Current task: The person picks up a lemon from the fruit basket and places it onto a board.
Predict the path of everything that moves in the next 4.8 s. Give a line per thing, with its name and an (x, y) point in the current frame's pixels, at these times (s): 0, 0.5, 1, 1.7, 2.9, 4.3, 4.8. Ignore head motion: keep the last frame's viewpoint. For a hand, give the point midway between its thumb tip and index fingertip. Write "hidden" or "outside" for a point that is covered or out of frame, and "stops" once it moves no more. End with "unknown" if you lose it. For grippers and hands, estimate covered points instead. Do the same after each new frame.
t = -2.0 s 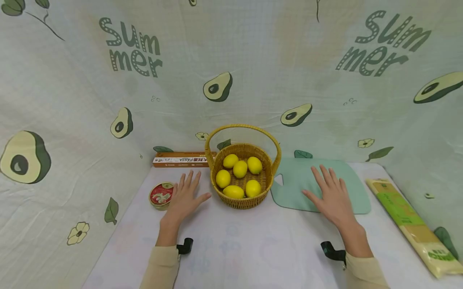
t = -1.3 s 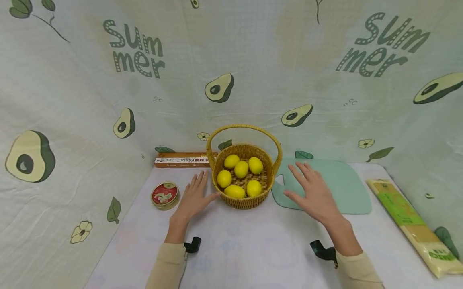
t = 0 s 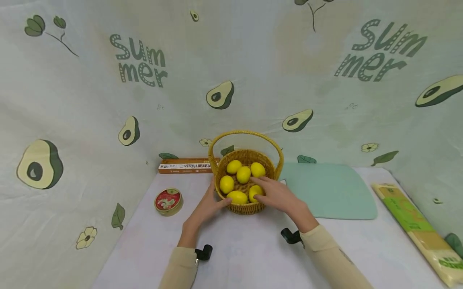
yellow lemon: (255, 193) (253, 194) (252, 194) (254, 187) (291, 195) (296, 175) (298, 173)
right hand: (254, 189) (252, 195) (252, 195) (254, 189) (289, 196) (297, 171) (301, 170)

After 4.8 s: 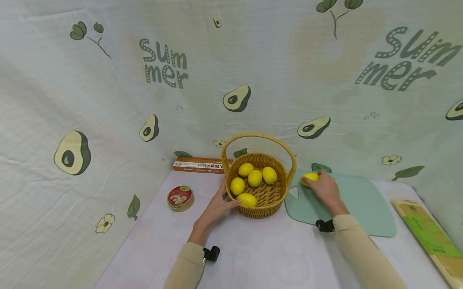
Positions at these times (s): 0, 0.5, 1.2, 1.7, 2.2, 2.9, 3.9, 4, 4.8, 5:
yellow lemon: (310, 180) (314, 190) (323, 202) stops
yellow lemon: (247, 201) (247, 201) (247, 201) (247, 201) (247, 201) (246, 198) (254, 194) (256, 193) (282, 193) (290, 193)
right hand: (315, 177) (318, 176) (310, 179) (286, 187) (261, 195) (244, 199) (254, 196) (257, 195) (281, 195) (289, 196)

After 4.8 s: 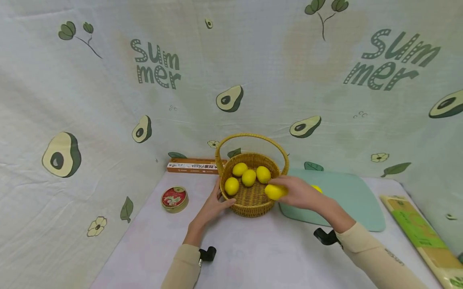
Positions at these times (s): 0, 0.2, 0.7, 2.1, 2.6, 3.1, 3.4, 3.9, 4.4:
yellow lemon: (275, 191) (283, 191) (301, 186) (310, 184) stops
right hand: (274, 193) (282, 194) (305, 187) (312, 183) (308, 179) (293, 186) (284, 189) (266, 189) (250, 185)

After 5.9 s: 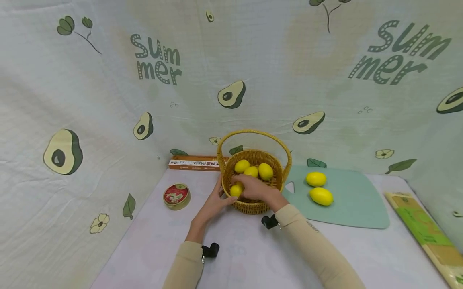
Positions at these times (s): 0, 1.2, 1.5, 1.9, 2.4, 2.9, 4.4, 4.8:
yellow lemon: (237, 189) (247, 191) (254, 192) (264, 190) (281, 189) (304, 204) (322, 206) (321, 205)
right hand: (236, 191) (247, 194) (254, 194) (263, 193) (281, 191) (305, 206) (325, 208) (323, 205)

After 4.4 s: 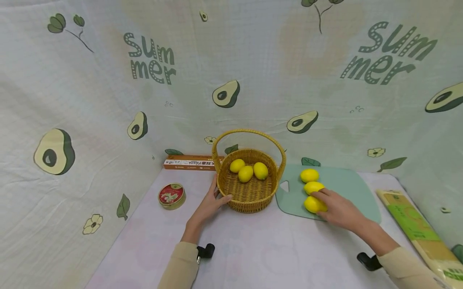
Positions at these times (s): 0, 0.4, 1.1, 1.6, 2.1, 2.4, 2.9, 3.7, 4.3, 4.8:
yellow lemon: (260, 170) (260, 170) (260, 170) (260, 170) (260, 170) (260, 170) (258, 171) (257, 183) (254, 186) (262, 184)
right hand: (319, 206) (317, 203) (292, 198) (278, 194) (270, 186) (263, 183) (257, 175) (253, 184) (250, 189) (257, 185)

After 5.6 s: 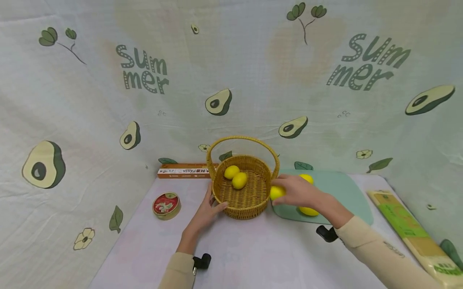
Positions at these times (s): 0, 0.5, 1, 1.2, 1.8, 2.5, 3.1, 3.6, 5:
yellow lemon: (277, 193) (303, 183) (321, 179) (324, 180) (322, 182) stops
right hand: (273, 198) (301, 185) (321, 179) (325, 180) (326, 182) (329, 177) (310, 177) (278, 185) (240, 184)

